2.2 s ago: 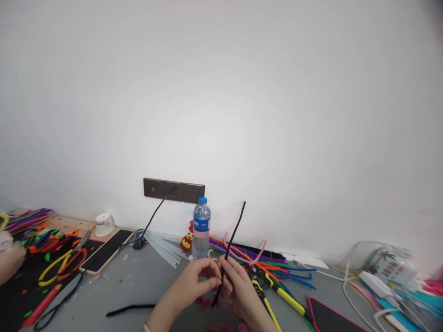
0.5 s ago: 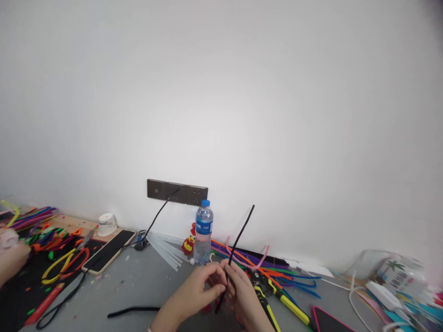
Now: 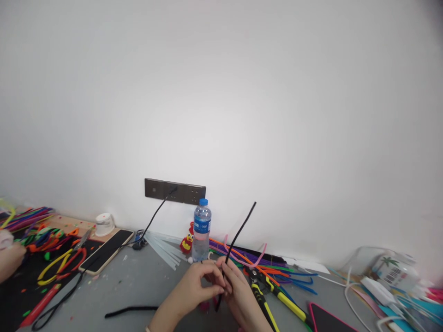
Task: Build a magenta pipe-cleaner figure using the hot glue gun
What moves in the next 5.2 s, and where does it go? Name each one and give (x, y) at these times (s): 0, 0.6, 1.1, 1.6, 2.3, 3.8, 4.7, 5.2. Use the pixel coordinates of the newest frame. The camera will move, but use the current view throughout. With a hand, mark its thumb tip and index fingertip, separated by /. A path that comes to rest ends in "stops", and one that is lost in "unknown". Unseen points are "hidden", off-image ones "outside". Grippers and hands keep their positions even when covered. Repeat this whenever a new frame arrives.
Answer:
black pipe cleaner: (228, 253) (228, 256) (227, 258) (235, 256) (237, 255) (247, 259) (246, 256) (236, 258)
left hand: (222, 291)/(226, 290) (220, 290)/(222, 287) (223, 290)/(224, 289) (228, 289)/(233, 288) (228, 295)/(234, 293) (237, 299)/(235, 303) (195, 262)/(194, 261) (190, 270)/(190, 274)
right hand: (222, 262)/(218, 265) (223, 261)/(217, 264) (222, 263)/(218, 266) (231, 259)/(227, 268) (231, 257)/(228, 271) (237, 256)/(232, 245) (241, 253)/(231, 249) (232, 255)/(220, 256)

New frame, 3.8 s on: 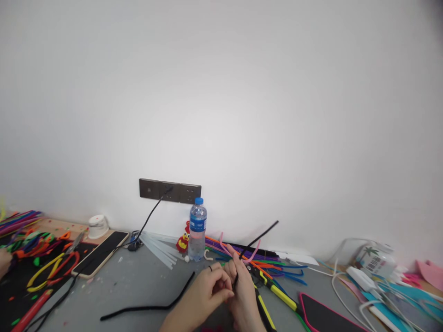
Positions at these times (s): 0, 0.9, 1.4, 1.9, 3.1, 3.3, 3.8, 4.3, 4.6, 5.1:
black pipe cleaner: (242, 255) (240, 253) (231, 254) (238, 254) (241, 255) (241, 255) (241, 256) (241, 255) (239, 256) (242, 253)
left hand: (232, 294)/(230, 297) (191, 261)/(190, 260) (186, 269)/(186, 272) (225, 289)/(230, 289) (232, 291)/(234, 294) (236, 294)/(233, 295) (235, 294)/(232, 292) (235, 294)/(233, 294) (238, 291)/(235, 295) (239, 293)/(236, 300)
right hand: (232, 253)/(228, 242) (236, 249)/(226, 246) (227, 251)/(216, 253) (234, 252)/(225, 256) (236, 254)/(228, 258) (236, 254)/(230, 260) (237, 253)/(230, 259) (236, 254)/(229, 259) (235, 254)/(226, 254) (238, 252)/(228, 246)

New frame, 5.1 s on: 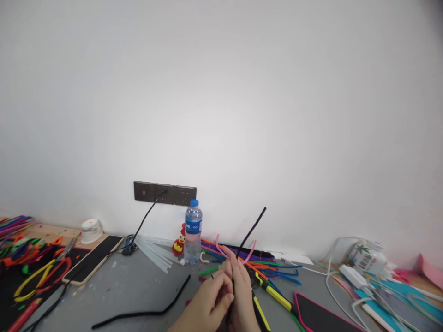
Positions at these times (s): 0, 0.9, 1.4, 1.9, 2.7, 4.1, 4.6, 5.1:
left hand: (234, 296)/(230, 303) (202, 265)/(205, 273) (224, 292)/(224, 297) (227, 303)/(223, 298) (226, 300)/(226, 300) unknown
right hand: (233, 253)/(223, 248) (228, 252)/(216, 249) (229, 253)/(218, 250) (230, 254)/(219, 252) (231, 255)/(221, 248) (232, 255)/(222, 259) (230, 255)/(221, 261) (224, 254)/(220, 256)

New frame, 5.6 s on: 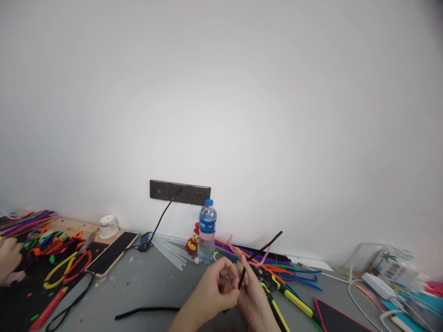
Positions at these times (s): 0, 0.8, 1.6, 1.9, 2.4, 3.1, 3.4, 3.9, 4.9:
black pipe cleaner: (249, 258) (242, 248) (246, 253) (244, 255) (250, 254) (261, 262) (254, 258) (249, 258) (245, 255)
left hand: (236, 296)/(235, 283) (228, 283)/(219, 280) (233, 293)/(221, 283) (230, 293)/(220, 291) (231, 285)/(226, 279) (228, 271)/(233, 268) (229, 279)/(234, 278) (230, 287)/(232, 286) (243, 303)/(244, 303)
right hand: (244, 253)/(235, 250) (236, 255)/(233, 271) (241, 255)/(231, 253) (240, 255)/(233, 253) (243, 254)/(233, 254) (250, 251)/(244, 259) (248, 251)/(242, 259) (247, 252)/(240, 260) (239, 255)/(236, 262)

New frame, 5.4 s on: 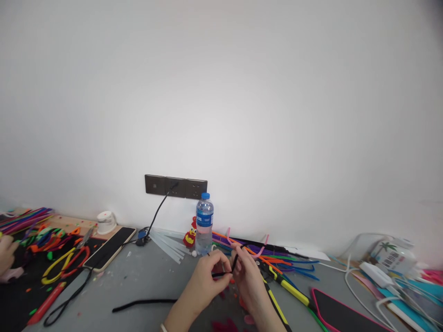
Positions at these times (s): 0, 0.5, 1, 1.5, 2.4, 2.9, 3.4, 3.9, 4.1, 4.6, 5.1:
black pipe cleaner: (239, 249) (233, 243) (244, 246) (240, 246) (240, 252) (214, 240) (178, 256) (180, 253) stops
left hand: (227, 277)/(230, 276) (228, 281)/(231, 281) (224, 272)/(229, 273) (221, 258)/(219, 259) (219, 248)/(216, 259) (180, 230)/(177, 234) (159, 234)/(152, 231) (199, 256)/(202, 257) (204, 260)/(208, 260) (204, 258)/(208, 258) (207, 271)/(212, 269)
right hand: (237, 246)/(234, 248) (234, 249)/(229, 255) (243, 244)/(237, 250) (237, 248)/(234, 250) (238, 248)/(230, 253) (235, 247)/(228, 237) (243, 245)/(239, 239) (254, 245)/(251, 244) (253, 244)/(251, 244) (256, 244)/(253, 243) (259, 244)/(258, 243)

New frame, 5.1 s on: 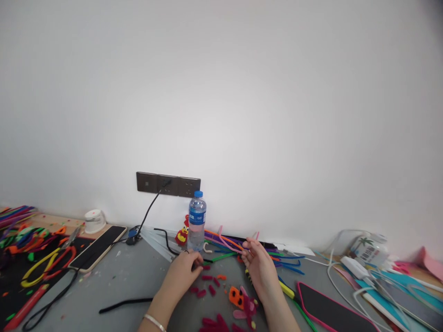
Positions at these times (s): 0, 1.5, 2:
left hand: (199, 269)/(203, 267) (223, 323)/(226, 321) (215, 317)/(223, 318)

